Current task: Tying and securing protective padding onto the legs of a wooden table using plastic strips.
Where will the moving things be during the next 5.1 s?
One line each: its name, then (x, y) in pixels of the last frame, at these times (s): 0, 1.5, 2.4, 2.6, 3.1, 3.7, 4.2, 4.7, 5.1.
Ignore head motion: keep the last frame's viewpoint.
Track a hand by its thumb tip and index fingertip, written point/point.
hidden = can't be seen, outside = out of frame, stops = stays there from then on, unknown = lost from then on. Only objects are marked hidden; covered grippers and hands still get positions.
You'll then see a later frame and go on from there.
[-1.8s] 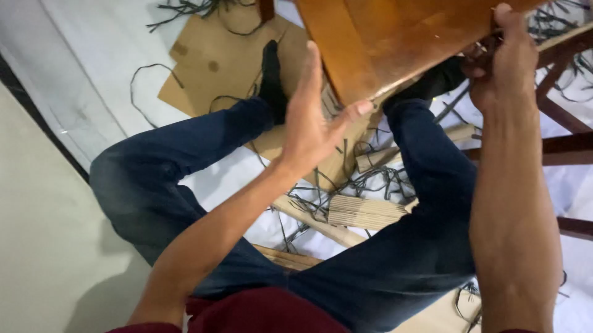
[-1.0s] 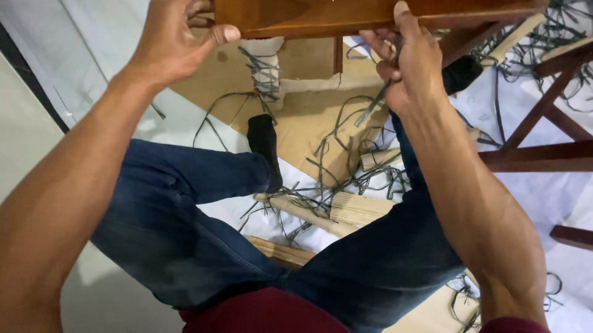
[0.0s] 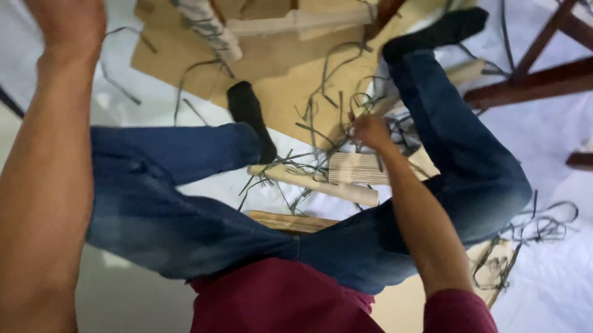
dark plastic strip: (354, 118) (305, 130) (286, 112) (276, 98) (260, 85) (266, 83) (268, 76) (254, 31) (238, 78)
right hand: (355, 132)/(355, 130) (314, 111)/(312, 115) (286, 101)/(284, 102) (276, 86)/(273, 87) (259, 63)/(255, 58) (261, 61)/(259, 60) (270, 75)/(265, 73) (376, 15)/(378, 12) (447, 162)/(445, 167)

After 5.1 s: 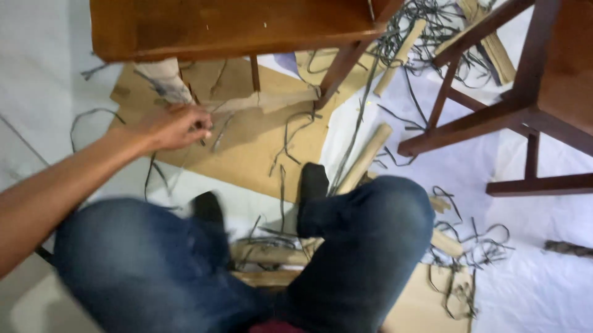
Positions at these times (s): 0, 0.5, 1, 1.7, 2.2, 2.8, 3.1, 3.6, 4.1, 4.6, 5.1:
small wooden stool: (267, 278) (267, 278) (267, 278) (402, 279) (453, 209) (334, 165) stops
dark plastic strip: (208, 125) (251, 120) (248, 121) (245, 128) (243, 121) (239, 108) (227, 105) (227, 118) (256, 137) (253, 143) (241, 119)
left hand: (208, 130)/(201, 124) (240, 124)/(240, 110) (239, 130)/(234, 127) (234, 132)/(234, 127) (236, 131)/(228, 128) (235, 121)/(232, 118) (232, 113)/(229, 111) (227, 115)/(226, 102) (252, 113)/(255, 104) (248, 114)/(247, 104) (241, 103)/(237, 98)
right hand: (397, 187)/(396, 191) (303, 182)/(320, 199) (238, 302)/(245, 318) (390, 289)/(411, 309) (460, 204)/(476, 211) (272, 149)/(278, 149) (231, 105)/(232, 109) (249, 115)/(249, 122) (252, 130)/(246, 132) (245, 129)/(239, 130) (243, 130)/(238, 132)

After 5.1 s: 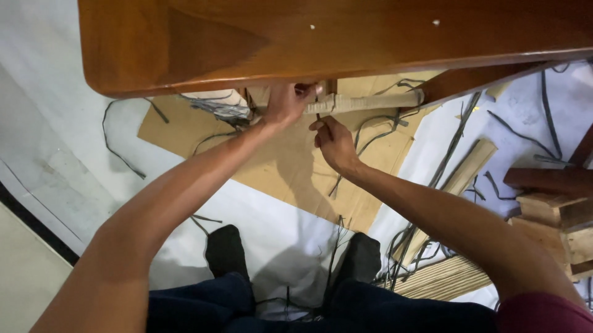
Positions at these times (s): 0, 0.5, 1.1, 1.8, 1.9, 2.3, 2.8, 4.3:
dark plastic strip: (318, 111) (318, 104) (311, 99) (314, 112) (314, 116) (320, 95) (316, 92) (324, 90)
left hand: (320, 88)/(312, 80) (313, 108)/(314, 103) (310, 97)/(304, 88) (313, 89)/(306, 91) (313, 89)/(307, 90) (321, 102)/(318, 95) (317, 92)/(312, 93) (324, 75)/(323, 68)
right hand: (323, 126)/(314, 128) (322, 82)/(324, 95) (329, 112)/(318, 122) (313, 132)/(307, 137) (315, 138)/(309, 140) (328, 86)/(333, 101) (317, 106)/(316, 102) (322, 98)/(318, 98)

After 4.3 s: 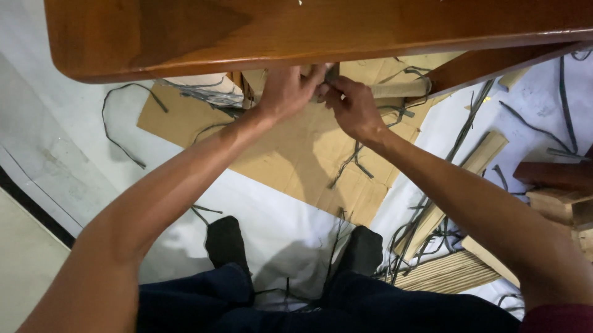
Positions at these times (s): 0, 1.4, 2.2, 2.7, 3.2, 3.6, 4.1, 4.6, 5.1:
dark plastic strip: (327, 83) (319, 95) (315, 94) (313, 97) (316, 93) (315, 87) (317, 83) (316, 93) (320, 97)
left hand: (327, 68)/(326, 61) (327, 77)/(318, 90) (314, 94)/(306, 103) (318, 113)/(319, 112) (313, 119)/(316, 122) (317, 83)/(313, 90) (313, 81)/(309, 73) (317, 91)/(315, 75) (314, 87)/(319, 82)
right hand: (325, 92)/(321, 92) (328, 90)/(331, 81) (333, 92)/(335, 91) (316, 89)/(324, 87) (323, 83)/(326, 84) (323, 90)/(318, 82) (317, 85)/(322, 90) (322, 90)/(325, 82) (327, 89)/(330, 82)

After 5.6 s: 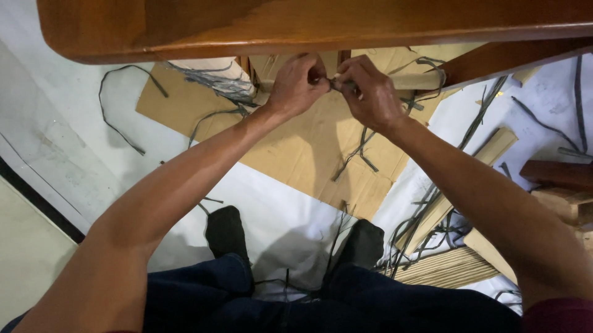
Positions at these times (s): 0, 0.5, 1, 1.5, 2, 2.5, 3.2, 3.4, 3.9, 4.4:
dark plastic strip: (350, 156) (350, 156) (350, 156) (369, 131) (362, 159) (431, 106) (341, 136) (340, 133) (310, 109) (311, 91)
dark plastic strip: (438, 72) (438, 72) (438, 72) (438, 72) (438, 72) (442, 61) (375, 111) stops
left hand: (325, 81)/(318, 76) (318, 73)/(312, 70) (319, 67)/(316, 63) (318, 67)/(316, 63) (315, 65)/(315, 61) (316, 63)/(315, 62) (308, 58)/(308, 58) (312, 75)/(310, 75) (322, 59)/(308, 67) (316, 78)/(318, 80)
right hand: (341, 86)/(344, 79) (346, 102)/(347, 93) (378, 139)/(375, 129) (373, 136)/(374, 130) (357, 133)/(353, 120) (423, 93)/(420, 96) (334, 137)/(338, 146) (333, 123)/(326, 127) (312, 95)/(309, 101) (315, 103)/(309, 104)

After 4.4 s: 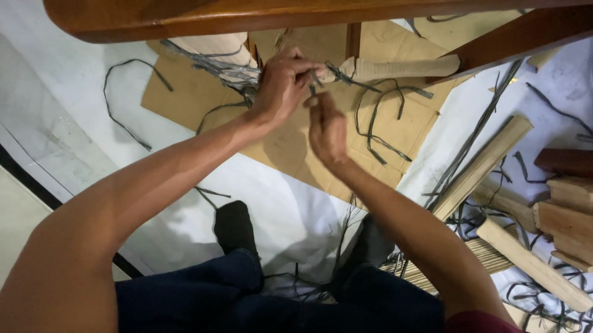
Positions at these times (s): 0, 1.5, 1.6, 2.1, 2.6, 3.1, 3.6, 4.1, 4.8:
left hand: (319, 74)/(320, 77) (315, 54)/(309, 47) (314, 54)/(308, 49) (321, 43)/(310, 50) (309, 69)/(309, 73) (316, 85)/(305, 85) (316, 90)/(308, 93) (309, 92)/(307, 99) (307, 112)/(305, 118)
right hand: (318, 100)/(312, 101) (317, 92)/(323, 66) (310, 90)/(309, 66) (311, 109)/(306, 110) (315, 117)/(310, 115) (313, 115)/(309, 114) (314, 121)/(311, 119) (323, 95)/(319, 87) (312, 68)/(313, 68)

